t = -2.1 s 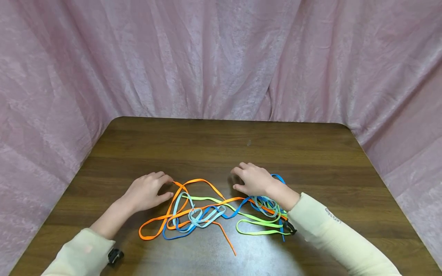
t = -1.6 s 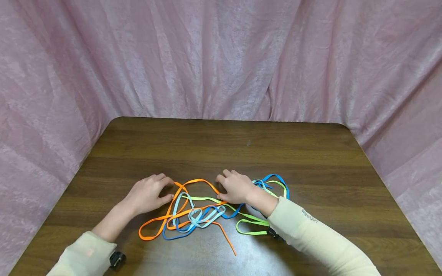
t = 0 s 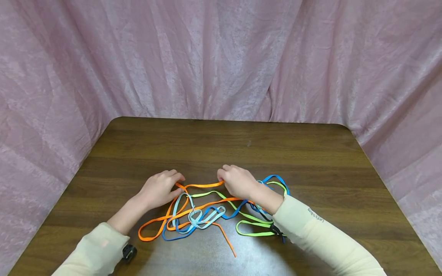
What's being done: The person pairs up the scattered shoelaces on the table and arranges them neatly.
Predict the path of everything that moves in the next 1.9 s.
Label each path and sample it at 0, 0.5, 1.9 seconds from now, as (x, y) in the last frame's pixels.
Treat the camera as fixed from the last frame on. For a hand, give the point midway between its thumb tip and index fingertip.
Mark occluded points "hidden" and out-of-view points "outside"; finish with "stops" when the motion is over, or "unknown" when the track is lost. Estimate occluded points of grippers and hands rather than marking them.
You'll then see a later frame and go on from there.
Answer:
orange shoelace: (188, 187) (193, 185) (198, 181)
left hand: (182, 186) (192, 189) (172, 187)
right hand: (222, 180) (222, 169) (265, 170)

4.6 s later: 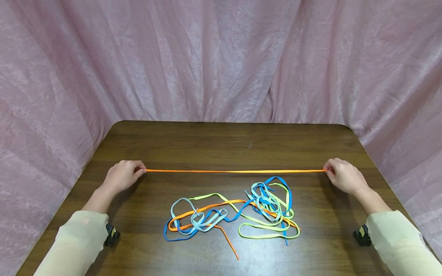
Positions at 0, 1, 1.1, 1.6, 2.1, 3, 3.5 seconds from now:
orange shoelace: (235, 172) (234, 151) stops
left hand: (144, 170) (147, 149) (147, 148) (149, 145) (153, 144) stops
right hand: (324, 171) (321, 152) (319, 151) (316, 148) (314, 147) (311, 149) (309, 149)

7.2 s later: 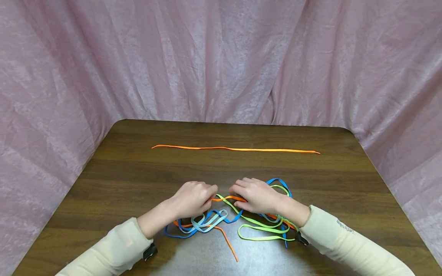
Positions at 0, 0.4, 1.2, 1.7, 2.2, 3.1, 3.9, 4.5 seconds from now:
orange shoelace: (214, 200) (217, 199) (215, 191) (214, 185) (211, 181) (211, 179) (219, 176) (211, 184)
left hand: (208, 198) (208, 196) (197, 191) (186, 186) (175, 184) (169, 183) (162, 180) (152, 177)
right hand: (230, 198) (229, 201) (240, 193) (252, 187) (267, 183) (292, 176) (311, 174) (321, 175)

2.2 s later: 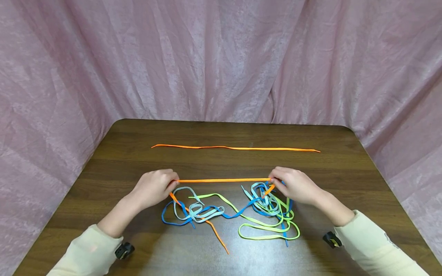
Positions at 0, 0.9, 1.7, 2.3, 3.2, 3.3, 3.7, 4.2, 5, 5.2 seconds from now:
orange shoelace: (211, 180) (211, 178) (219, 175) (211, 184) (212, 183) (213, 183) (214, 183) (226, 169) (231, 171) (231, 171)
left hand: (175, 184) (169, 183) (162, 179) (152, 177) (155, 174) (156, 174) (157, 172) (153, 169) (141, 169) (139, 170)
right hand: (268, 183) (292, 175) (311, 173) (322, 174) (287, 186) (287, 187) (292, 182) (311, 172) (320, 171) (322, 171)

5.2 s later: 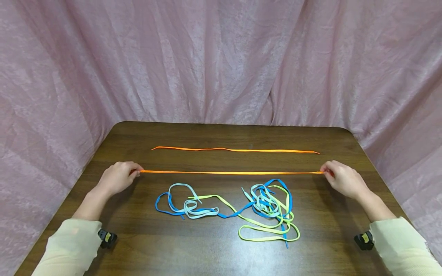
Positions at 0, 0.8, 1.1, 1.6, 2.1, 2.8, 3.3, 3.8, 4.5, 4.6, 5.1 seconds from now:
orange shoelace: (231, 172) (233, 169) (234, 166) (234, 160) (234, 155) stops
left hand: (140, 171) (142, 167) (145, 162) (147, 157) (149, 152) (151, 149) (154, 148) (155, 148) (153, 146) (153, 146) (162, 150)
right hand: (321, 172) (322, 171) (321, 167) (318, 161) (317, 156) (313, 152) (312, 152) (312, 151) (306, 151) (304, 152) (295, 155)

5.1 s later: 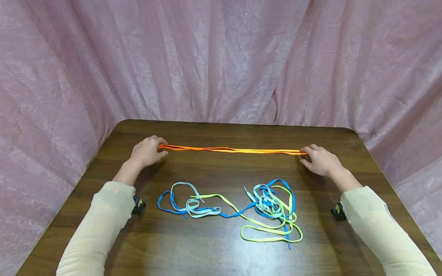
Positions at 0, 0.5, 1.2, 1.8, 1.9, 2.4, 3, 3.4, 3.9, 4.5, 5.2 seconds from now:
left hand: (165, 148) (177, 159) (195, 185) (194, 195) (194, 195) (193, 187) (181, 178) (167, 173) (158, 174) stops
right hand: (298, 156) (288, 161) (267, 174) (249, 185) (248, 186) (232, 195) (211, 198) (199, 199) (189, 202) (189, 203) (202, 195)

